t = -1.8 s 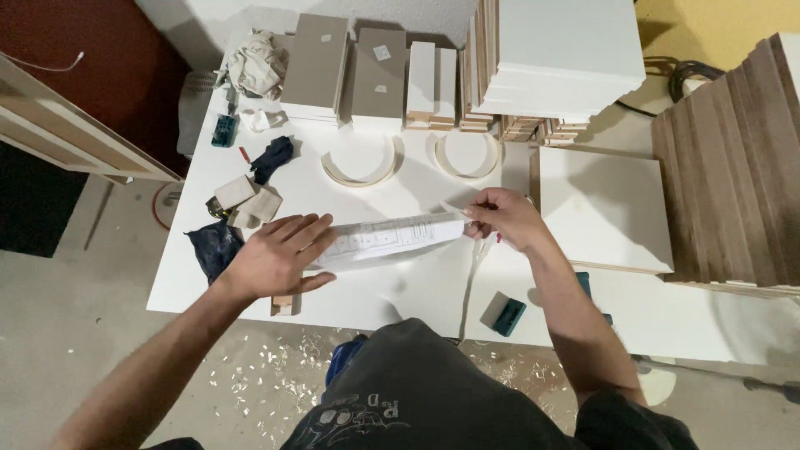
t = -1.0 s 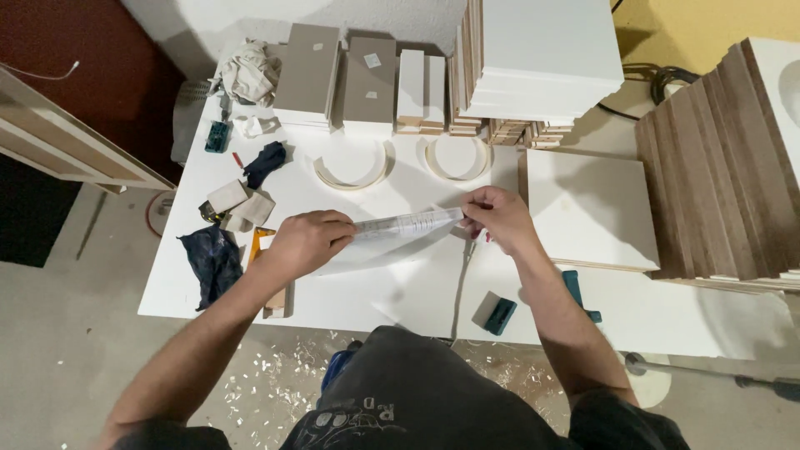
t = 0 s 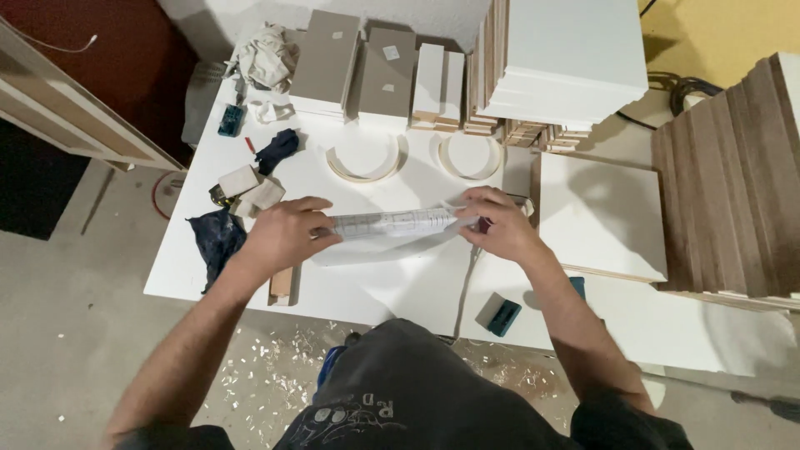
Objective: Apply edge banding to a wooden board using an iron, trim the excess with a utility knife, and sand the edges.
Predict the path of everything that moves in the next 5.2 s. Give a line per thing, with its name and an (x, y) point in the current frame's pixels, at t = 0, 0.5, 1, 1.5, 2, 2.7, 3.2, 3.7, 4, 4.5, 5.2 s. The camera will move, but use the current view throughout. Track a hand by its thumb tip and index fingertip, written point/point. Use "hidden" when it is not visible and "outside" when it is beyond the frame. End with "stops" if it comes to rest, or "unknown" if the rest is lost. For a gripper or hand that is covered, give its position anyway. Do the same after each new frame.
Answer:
white laminated board: (379, 243) (393, 240) (399, 239) (400, 238) (397, 238) (381, 241) (347, 252) (343, 249) (365, 240) (375, 242) (350, 248)
purple and white clothes iron: (484, 225) (484, 225) (506, 216) (561, 195) (520, 201) (444, 201) (342, 216) (315, 217) (402, 211) (480, 206) (320, 212)
left hand: (338, 236)/(337, 228) (396, 224)/(395, 228) (396, 223)/(395, 228) (397, 223)/(397, 227) (399, 225)/(400, 227) (367, 227)/(364, 221) (286, 228)/(296, 210) (301, 228)/(297, 209) (318, 225)/(295, 208) (320, 224)/(299, 209) (298, 239)/(282, 224)
right hand: (459, 227)/(458, 217) (510, 231)/(501, 222) (480, 243)/(490, 235) (550, 197)/(567, 198) (494, 190)/(521, 183) (440, 195)/(472, 183) (364, 209)/(400, 193) (343, 211)/(382, 193) (409, 203)/(447, 189) (469, 192)/(501, 188) (344, 199)/(381, 192)

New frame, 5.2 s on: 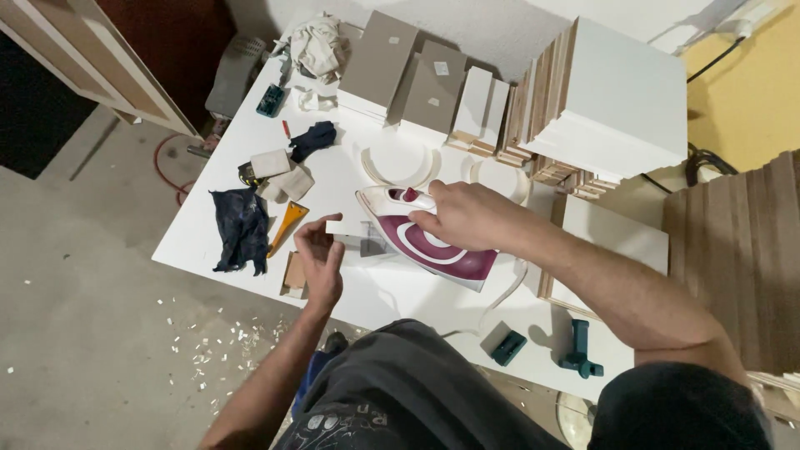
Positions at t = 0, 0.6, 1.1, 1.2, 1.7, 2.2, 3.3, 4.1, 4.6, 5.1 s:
white laminated board: (390, 257) (409, 254) (413, 252) (412, 255) (385, 258) (371, 266) (369, 269) (370, 268) (371, 262) (367, 270)
folded printed paper strip: (378, 240) (378, 240) (378, 240) (378, 240) (378, 240) hidden hidden hidden (346, 236) (371, 239)
purple and white clothes iron: (429, 234) (496, 239) (534, 243) (522, 240) (431, 234) (348, 228) (351, 231) (351, 228) (392, 232) (352, 232)
left hand: (342, 240)/(325, 221) (374, 247)/(363, 247) (371, 241)/(362, 247) (366, 237)/(357, 246) (342, 247)/(331, 252) (346, 259)/(334, 243) (338, 250)/(335, 244) (338, 248)/(334, 247) (338, 248)/(334, 248) (339, 251)/(340, 255)
right hand: (415, 215)/(444, 213) (485, 222)/(511, 221) (528, 226)/(551, 226) (514, 222)/(538, 223) (420, 212)/(450, 210) (331, 209)/(365, 203) (335, 216)/(368, 208) (338, 214)/(371, 205) (376, 218)/(410, 212) (337, 217)/(369, 207)

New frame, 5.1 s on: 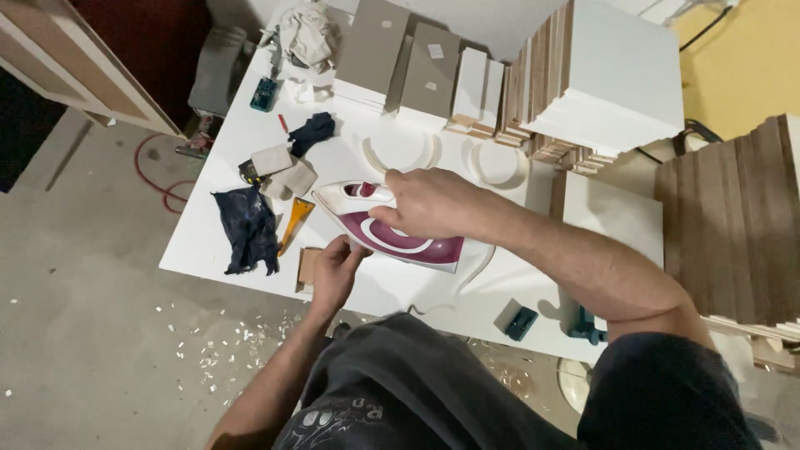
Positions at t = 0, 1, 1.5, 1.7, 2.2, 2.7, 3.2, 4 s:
white laminated board: (394, 260) (436, 248) (434, 249) (436, 249) (415, 255) (398, 260) (437, 234) (437, 234)
folded printed paper strip: (387, 229) (424, 230) (421, 229) (425, 229) (383, 228) (357, 240) (371, 201) (377, 158)
purple and white clothes iron: (390, 224) (571, 231) (570, 234) (572, 235) (466, 230) (389, 228) (633, 184) (542, 209)
left hand: (364, 243)/(365, 247) (403, 237)/(403, 235) (398, 238)/(399, 236) (400, 237)/(400, 235) (383, 238)/(383, 240) (366, 241)/(368, 243) (308, 214)/(303, 220) (312, 248)/(298, 252)
right hand: (377, 209)/(402, 198) (550, 216)/(567, 210) (551, 220)/(565, 211) (553, 218)/(568, 211) (450, 213)/(473, 203) (375, 209)/(404, 198) (635, 196)/(658, 179) (531, 226)/(540, 225)

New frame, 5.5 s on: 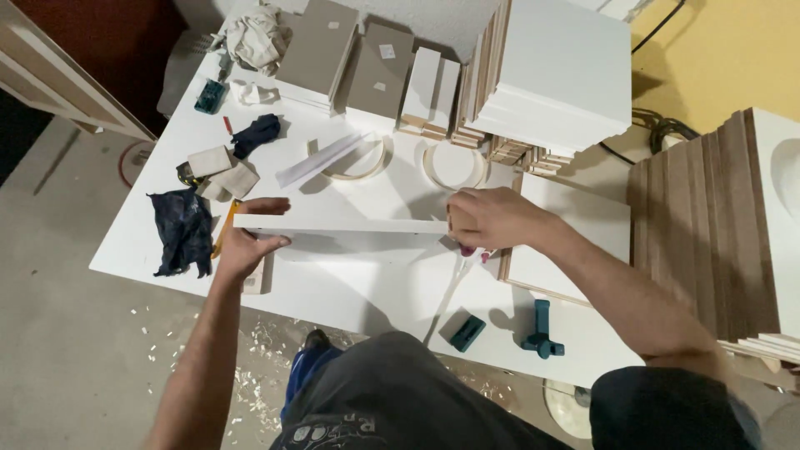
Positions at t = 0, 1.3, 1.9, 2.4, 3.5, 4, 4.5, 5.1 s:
white laminated board: (350, 238) (331, 243) (346, 242) (337, 238) (344, 241) (345, 238) (342, 242) (359, 239)
small wooden block: (451, 220) (323, 224) (461, 236) (418, 234) (336, 238) (471, 236) (414, 234) (273, 227)
left hand: (293, 240)/(270, 201) (304, 250)/(290, 238) (289, 242)/(274, 230) (291, 242)/(276, 230) (307, 245)/(292, 234) (291, 242)/(278, 229) (295, 242)/(281, 231) (319, 248)/(307, 234)
right hand: (456, 237)/(453, 209) (295, 241)/(300, 209) (456, 247)/(465, 217) (413, 250)/(411, 218) (329, 249)/(325, 214) (463, 253)/(468, 223) (411, 249)/(414, 219) (263, 242)/(267, 210)

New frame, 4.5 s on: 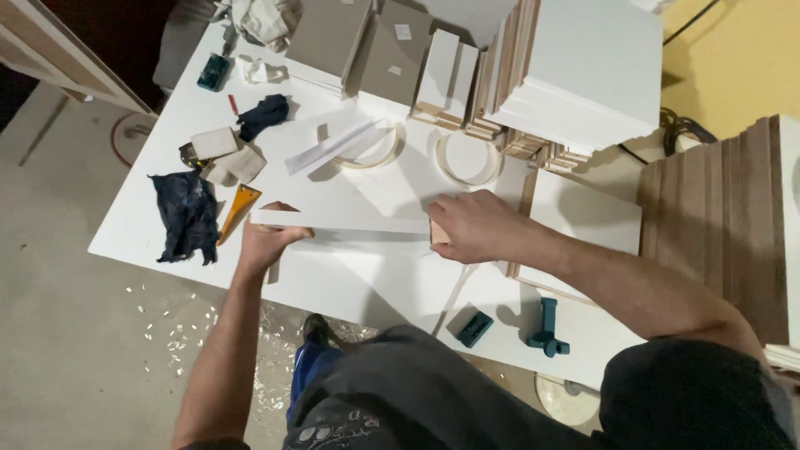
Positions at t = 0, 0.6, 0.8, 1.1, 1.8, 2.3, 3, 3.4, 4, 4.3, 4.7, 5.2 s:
white laminated board: (360, 234) (374, 230) (368, 231) (366, 228) (368, 224) (353, 223) (376, 229) (385, 231) (376, 234) (372, 234) (370, 230) (367, 225)
small wooden block: (439, 231) (291, 218) (272, 217) (361, 226) (460, 270) (511, 293) stops
teal edge band end cutter: (548, 330) (548, 330) (548, 330) (548, 330) (548, 330) (548, 330) (451, 314) (292, 249) (271, 219) (282, 208) (286, 204) (278, 198)
left hand: (313, 232)/(299, 220) (335, 237)/(323, 223) (331, 236)/(320, 224) (328, 237)/(312, 223) (310, 225)/(296, 213) (289, 228)/(269, 205) (290, 220)/(274, 206) (297, 219)/(290, 202) (295, 220)/(289, 211) (294, 226)/(287, 218) (252, 185)/(278, 196) (266, 193)/(272, 202)
right hand: (437, 247)/(440, 217) (286, 235)/(289, 201) (270, 236)/(271, 197) (358, 241)/(362, 210) (505, 299)/(508, 285) (539, 306)/(526, 297) (468, 305)/(468, 300) (306, 255)/(315, 240) (295, 227)/(294, 216) (304, 223)/(308, 198) (308, 231)/(320, 202) (300, 231)/(315, 196)

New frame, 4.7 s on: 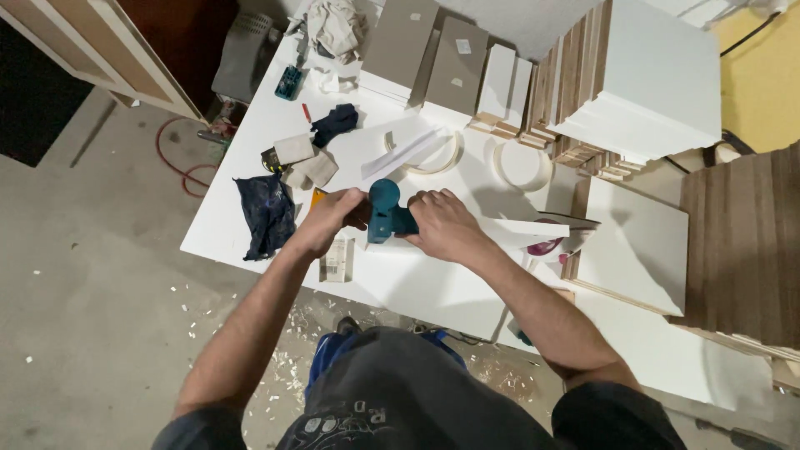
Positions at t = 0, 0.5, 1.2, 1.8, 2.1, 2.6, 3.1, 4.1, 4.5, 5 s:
white laminated board: (462, 235) (462, 231) (463, 229) (461, 233) (463, 230) (457, 235) (455, 242) (450, 245) (450, 273) (453, 286)
teal edge band end cutter: (389, 211) (390, 205) (305, 234) (543, 190) (551, 198) (585, 225) (562, 222) (634, 324) (618, 332) (621, 335)
left hand: (365, 193)/(375, 203) (386, 201)/(373, 209) (279, 200)/(303, 192) (571, 164)/(542, 164) (575, 178)/(549, 180) (569, 220)/(541, 212) (522, 233)/(519, 208) (402, 252)/(399, 231) (387, 286)/(396, 279) (390, 318)/(398, 308)
right hand: (405, 236)/(413, 209) (401, 235)/(410, 203) (477, 228)/(482, 209) (521, 236)/(537, 248) (516, 236)/(524, 237) (523, 234)/(529, 233) (585, 208)/(555, 203) (637, 325)/(620, 329) (623, 342)/(606, 345) (485, 353)/(468, 336)

